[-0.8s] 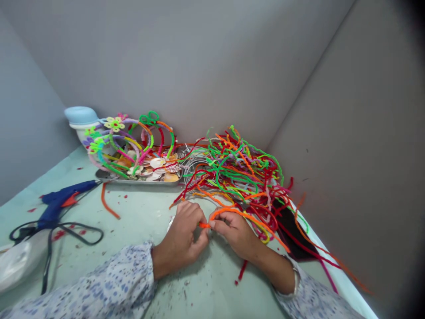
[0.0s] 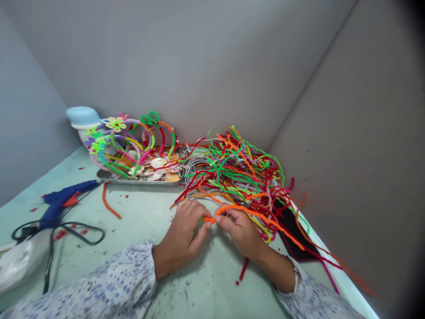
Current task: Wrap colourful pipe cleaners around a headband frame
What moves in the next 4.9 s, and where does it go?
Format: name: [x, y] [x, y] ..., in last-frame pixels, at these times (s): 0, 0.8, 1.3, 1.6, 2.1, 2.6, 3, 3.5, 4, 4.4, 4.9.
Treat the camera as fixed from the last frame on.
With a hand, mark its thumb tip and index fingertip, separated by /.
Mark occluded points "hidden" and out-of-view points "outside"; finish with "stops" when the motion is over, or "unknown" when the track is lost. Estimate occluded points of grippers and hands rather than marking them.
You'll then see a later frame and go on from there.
orange pipe cleaner: [256, 214] [259, 207] [250, 192] [246, 188] [244, 189] [243, 191] [244, 190] [243, 189] [241, 188] [239, 190] [235, 191]
right hand: [216, 216]/[215, 223] [214, 218]/[212, 215] [213, 217]/[213, 214] [213, 216]/[213, 214] [212, 216]/[212, 215] [211, 217]/[213, 215] [212, 217]/[213, 217] [212, 217]/[213, 218] [212, 217]/[213, 217] [212, 217]/[213, 221] [212, 217]/[214, 223]

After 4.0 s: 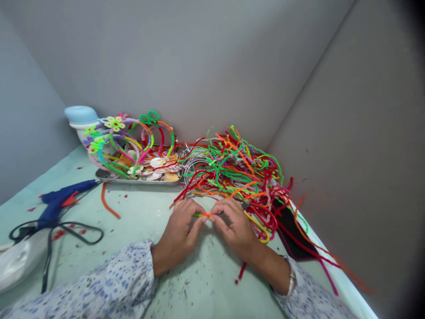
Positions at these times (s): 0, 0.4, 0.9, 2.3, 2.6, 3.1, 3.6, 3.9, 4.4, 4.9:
orange pipe cleaner: [240, 188] [239, 189] [234, 190] [222, 184] [223, 192] [213, 244] [212, 254] [213, 257] [226, 250] [224, 252]
left hand: [205, 216]/[206, 219] [206, 217]/[207, 220] [206, 218]/[208, 221] [197, 207]/[203, 206] [200, 210]/[205, 210] [199, 207]/[203, 209] [202, 212]/[206, 219] [204, 214]/[209, 220] stops
right hand: [211, 216]/[212, 216] [212, 216]/[213, 220] [212, 217]/[214, 222] [215, 218]/[211, 206] [213, 221]/[210, 212] [221, 242]/[208, 236] [217, 217]/[211, 213] [217, 221]/[205, 218] [217, 222]/[208, 222] [215, 220]/[207, 218]

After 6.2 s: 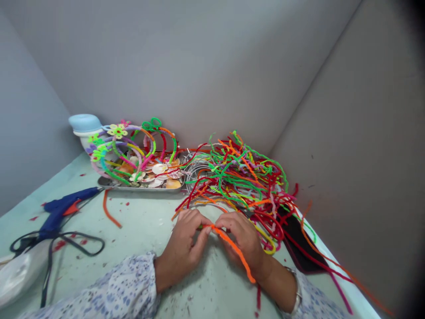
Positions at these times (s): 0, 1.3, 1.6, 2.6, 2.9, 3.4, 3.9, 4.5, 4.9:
orange pipe cleaner: [238, 252] [239, 205] [238, 203] [241, 207] [237, 204] [222, 197] [215, 195] stops
right hand: [220, 230]/[216, 228] [218, 226]/[218, 233] [218, 225]/[219, 235] [217, 229]/[217, 235] [217, 228]/[215, 235] [215, 229]/[212, 236] [218, 228]/[216, 224] [218, 229]/[212, 227] [218, 229]/[212, 227]

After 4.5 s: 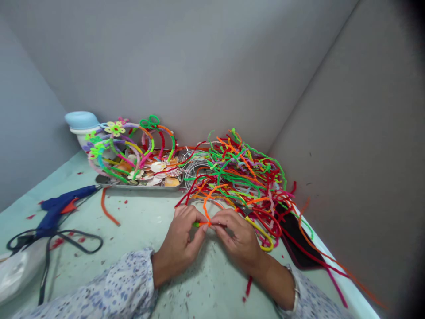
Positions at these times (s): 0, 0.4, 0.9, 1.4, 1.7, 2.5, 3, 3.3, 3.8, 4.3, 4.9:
orange pipe cleaner: [211, 193] [213, 193] [214, 196] [218, 198] [217, 198] [219, 201] [217, 204] [216, 210] [217, 249] [219, 263] [228, 258]
left hand: [206, 225]/[208, 228] [207, 225]/[208, 228] [206, 225]/[209, 227] [207, 226]/[209, 230] [207, 226]/[209, 229] [208, 227]/[211, 230] [206, 224]/[212, 225] [199, 218]/[205, 218] [197, 216]/[203, 218] [206, 227]/[212, 232] [208, 228]/[213, 231]
right hand: [216, 226]/[211, 224] [216, 226]/[210, 225] [216, 225]/[210, 224] [215, 226]/[211, 227] [213, 223]/[210, 228] [214, 223]/[213, 231] [226, 220]/[221, 224] [218, 230]/[210, 220] [223, 229]/[213, 226] [219, 231]/[212, 229] [220, 231]/[212, 231]

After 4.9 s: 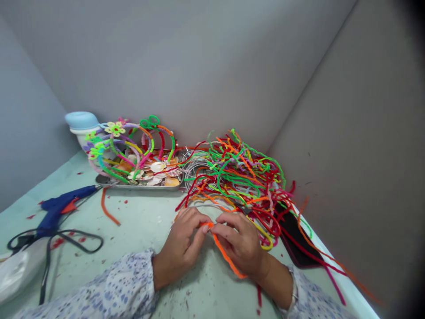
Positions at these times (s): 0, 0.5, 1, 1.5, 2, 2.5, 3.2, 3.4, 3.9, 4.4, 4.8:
orange pipe cleaner: [227, 257] [229, 251] [233, 249] [242, 247] [241, 248] [255, 234] [254, 218] [251, 219] [241, 205] [233, 196] [234, 195]
left hand: [207, 227]/[213, 230] [207, 226]/[213, 229] [207, 227]/[213, 230] [207, 228]/[213, 230] [206, 227]/[209, 225] [207, 230]/[209, 228] [206, 231]/[208, 230] [206, 230]/[207, 229] [207, 229]/[208, 229] [205, 224]/[206, 224] [204, 223]/[208, 224]
right hand: [220, 230]/[211, 230] [219, 229]/[213, 228] [218, 230]/[213, 227] [217, 228]/[215, 229] [215, 228]/[211, 224] [215, 225]/[212, 231] [212, 226]/[214, 236] [213, 223]/[213, 233] [213, 221]/[215, 233] [215, 223]/[215, 221] [215, 226]/[211, 224]

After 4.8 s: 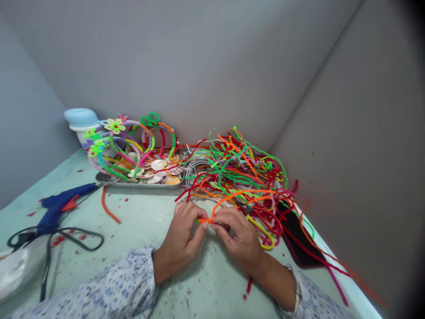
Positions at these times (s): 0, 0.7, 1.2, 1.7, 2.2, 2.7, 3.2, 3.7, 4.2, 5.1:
orange pipe cleaner: [236, 193] [231, 192] [228, 196] [227, 197] [227, 197] [227, 201] [225, 201] [226, 203] [225, 202] [216, 210]
right hand: [217, 224]/[213, 223] [218, 223]/[212, 220] [217, 222]/[212, 221] [217, 223]/[212, 222] [216, 221]/[214, 221] [216, 222]/[214, 227] [214, 220]/[214, 224] [215, 220]/[215, 229] [218, 218]/[216, 214] [216, 229]/[211, 217]

